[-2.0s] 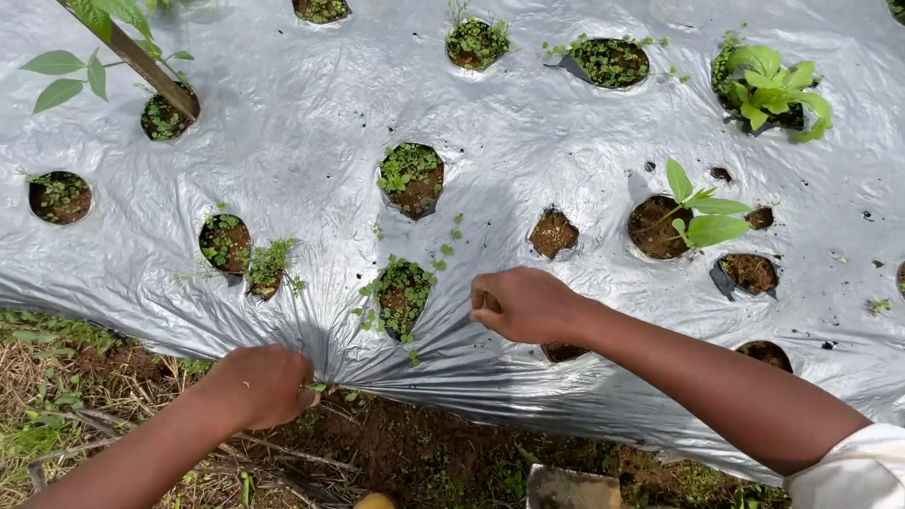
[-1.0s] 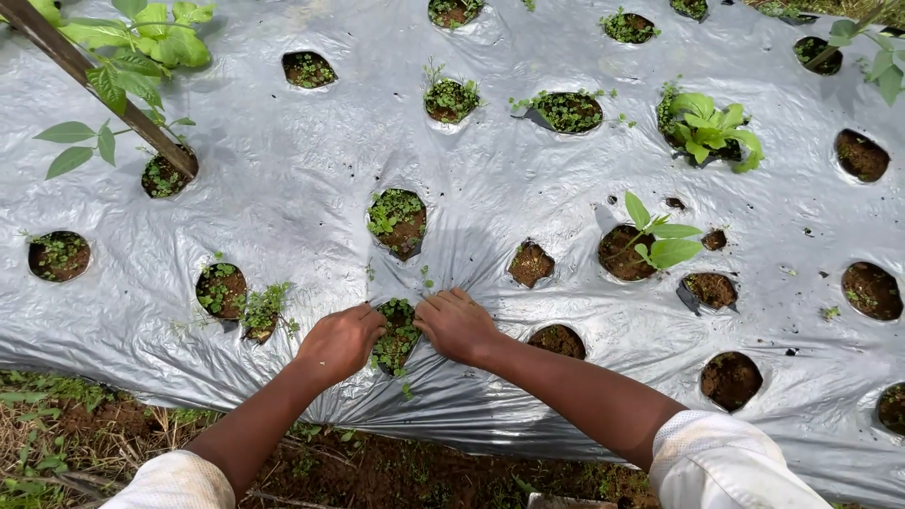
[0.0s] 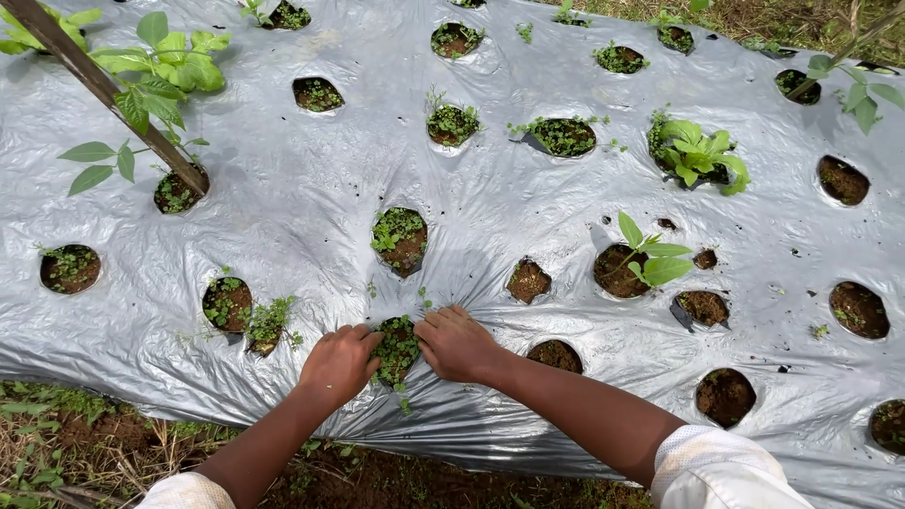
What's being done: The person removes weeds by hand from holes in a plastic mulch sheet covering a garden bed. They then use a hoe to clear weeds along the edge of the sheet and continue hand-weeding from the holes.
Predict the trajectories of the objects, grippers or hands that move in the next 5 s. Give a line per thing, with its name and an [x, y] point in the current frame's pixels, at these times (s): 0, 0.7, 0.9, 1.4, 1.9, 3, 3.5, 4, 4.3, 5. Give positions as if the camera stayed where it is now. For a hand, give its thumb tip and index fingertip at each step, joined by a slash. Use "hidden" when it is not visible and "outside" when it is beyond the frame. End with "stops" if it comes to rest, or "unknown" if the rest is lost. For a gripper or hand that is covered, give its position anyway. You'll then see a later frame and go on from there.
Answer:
clump of small round-leaved weeds: [396, 348] [395, 349] [395, 347] [400, 342] [402, 341] [411, 336] [400, 345] stops
left hand: [378, 361]/[379, 340] [370, 359]/[369, 352] [370, 348]/[371, 345] [383, 354]/[375, 365] [384, 368]/[370, 378] [399, 345]/[398, 357] [393, 371]/[382, 341] [391, 367]/[389, 366] [402, 373]/[400, 356] [406, 359]/[403, 362]
right hand: [418, 343]/[423, 339] [420, 343]/[422, 337] [422, 341]/[424, 336] [428, 329]/[429, 335] [433, 314]/[426, 319] [426, 313]/[418, 316] [415, 359]/[420, 336] [424, 352]/[426, 345] [424, 347]/[427, 348] [424, 345]/[430, 349]

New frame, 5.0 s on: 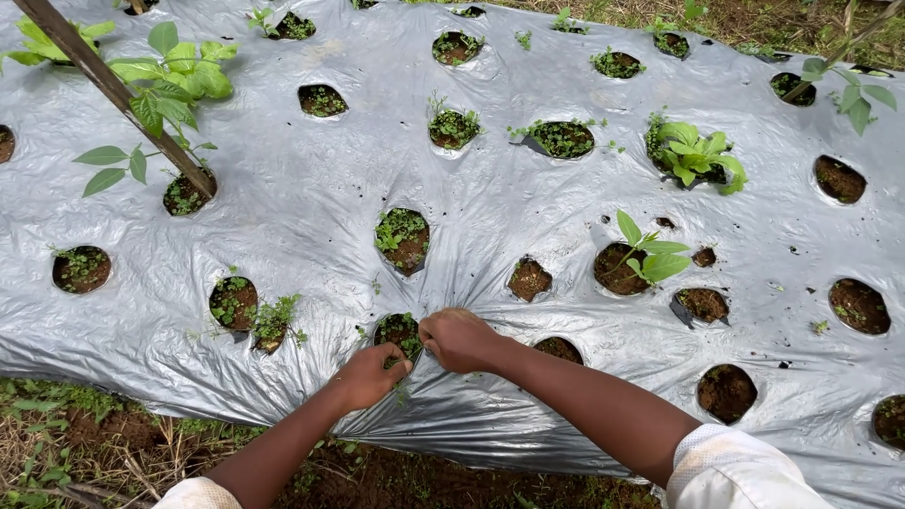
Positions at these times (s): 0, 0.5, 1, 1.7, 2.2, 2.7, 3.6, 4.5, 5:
clump of small round-leaved weeds: [403, 338] [407, 332] [395, 334] [409, 333] [425, 312] [458, 322] [451, 315] stops
left hand: [408, 357]/[405, 361] [400, 343]/[391, 333] [382, 347]/[373, 323] [395, 346]/[398, 337] [376, 339]/[363, 313] [378, 327]/[371, 323] [384, 321]/[381, 316] [409, 328]/[403, 314] [407, 349]/[407, 337]
right hand: [426, 342]/[432, 347] [421, 313]/[423, 320] [409, 330]/[400, 311] [418, 319]/[423, 327] [454, 297]/[447, 302] [478, 292]/[476, 305] [456, 309]/[464, 320] stops

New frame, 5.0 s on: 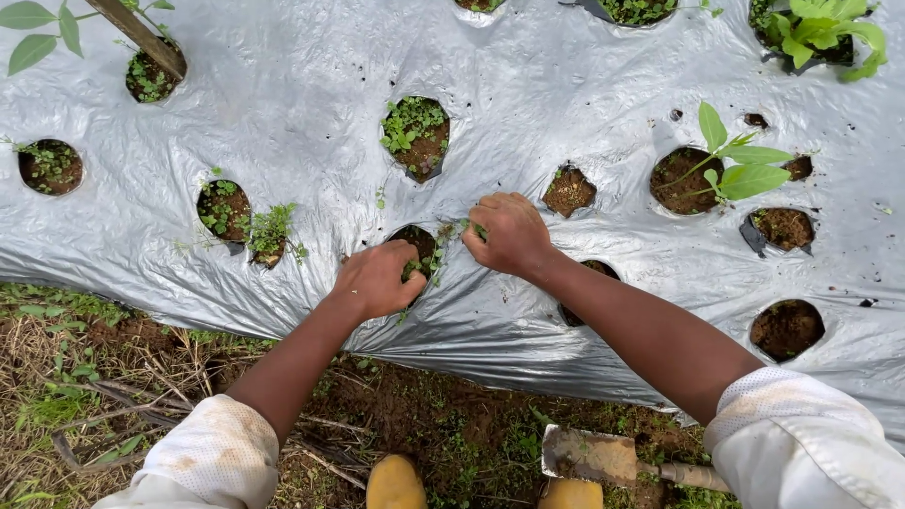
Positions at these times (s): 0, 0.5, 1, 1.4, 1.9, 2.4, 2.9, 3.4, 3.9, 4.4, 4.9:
clump of small round-leaved weeds: [470, 230] [461, 232] [451, 232] [444, 235] [414, 281] [430, 298] hidden hidden hidden hidden hidden
feathery green weed tuft: [270, 229] [270, 229] [270, 229] [270, 229] [270, 229] [270, 229] [270, 229] [270, 229] [279, 221] [185, 199] [257, 234]
left hand: [419, 266]/[420, 252] [430, 266]/[433, 251] [413, 277]/[405, 265] [410, 289]/[414, 285] [403, 252]/[407, 274] [445, 282]/[429, 305] [423, 499]/[394, 483] [365, 337]/[346, 344] [290, 241]/[270, 226] [213, 220]/[220, 236] [253, 248]/[246, 241]
right hand: [475, 222]/[484, 235] [470, 225]/[482, 238] [463, 234]/[467, 229] [463, 238]/[461, 233] [434, 278]/[425, 273] [428, 305]/[421, 324] [490, 434]/[481, 436] [462, 305]/[461, 310] [469, 240]/[462, 236] [454, 239]/[452, 234] [455, 242]/[453, 234]

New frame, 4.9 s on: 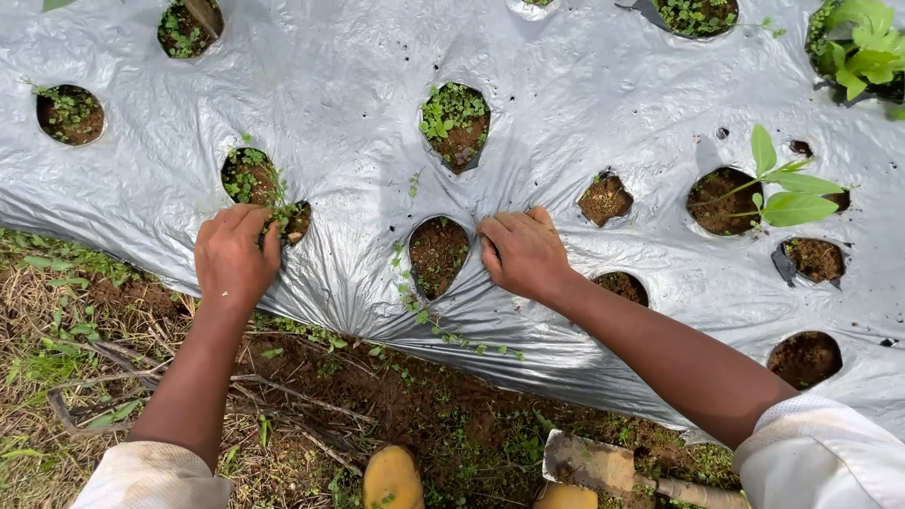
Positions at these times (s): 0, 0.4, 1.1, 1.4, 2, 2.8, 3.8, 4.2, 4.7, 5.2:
feathery green weed tuft: [280, 209] [301, 315] hidden hidden hidden hidden hidden hidden hidden hidden
clump of bright leafy weeds: [450, 110] [450, 110] [450, 110] [450, 110] [445, 116] [428, 103] [442, 107] [563, 126] [543, 237] [532, 240]
left hand: [273, 223]/[267, 215] [284, 334]/[279, 336] [383, 198]/[376, 168] [408, 165]/[404, 130] [440, 139]/[427, 116] [401, 93]/[402, 106] [435, 132]/[427, 112] [450, 142]/[446, 129] [464, 165]/[466, 156] [471, 104]/[465, 98]
right hand: [483, 241]/[481, 232] [484, 247]/[478, 234] [496, 252]/[493, 247] [500, 198]/[492, 189] [458, 124]/[463, 105] [448, 117]/[461, 128] [466, 112]/[473, 126] [562, 111]/[593, 142] [535, 228]/[544, 227] [522, 235]/[532, 235]

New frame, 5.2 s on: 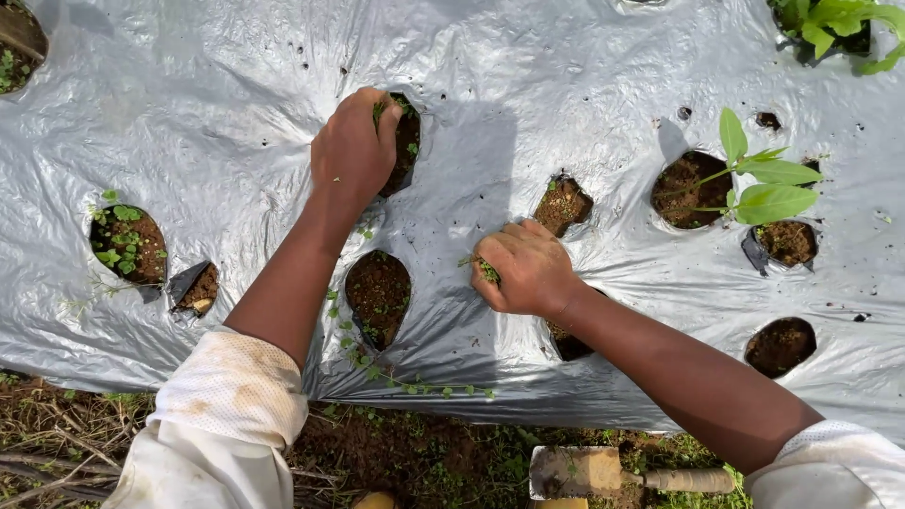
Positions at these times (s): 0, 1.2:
clump of bright leafy weeds: [485, 269] [453, 423]
left hand: [392, 110]/[386, 101] [470, 438]/[447, 390]
right hand: [473, 262]/[484, 259] [455, 393]/[448, 374]

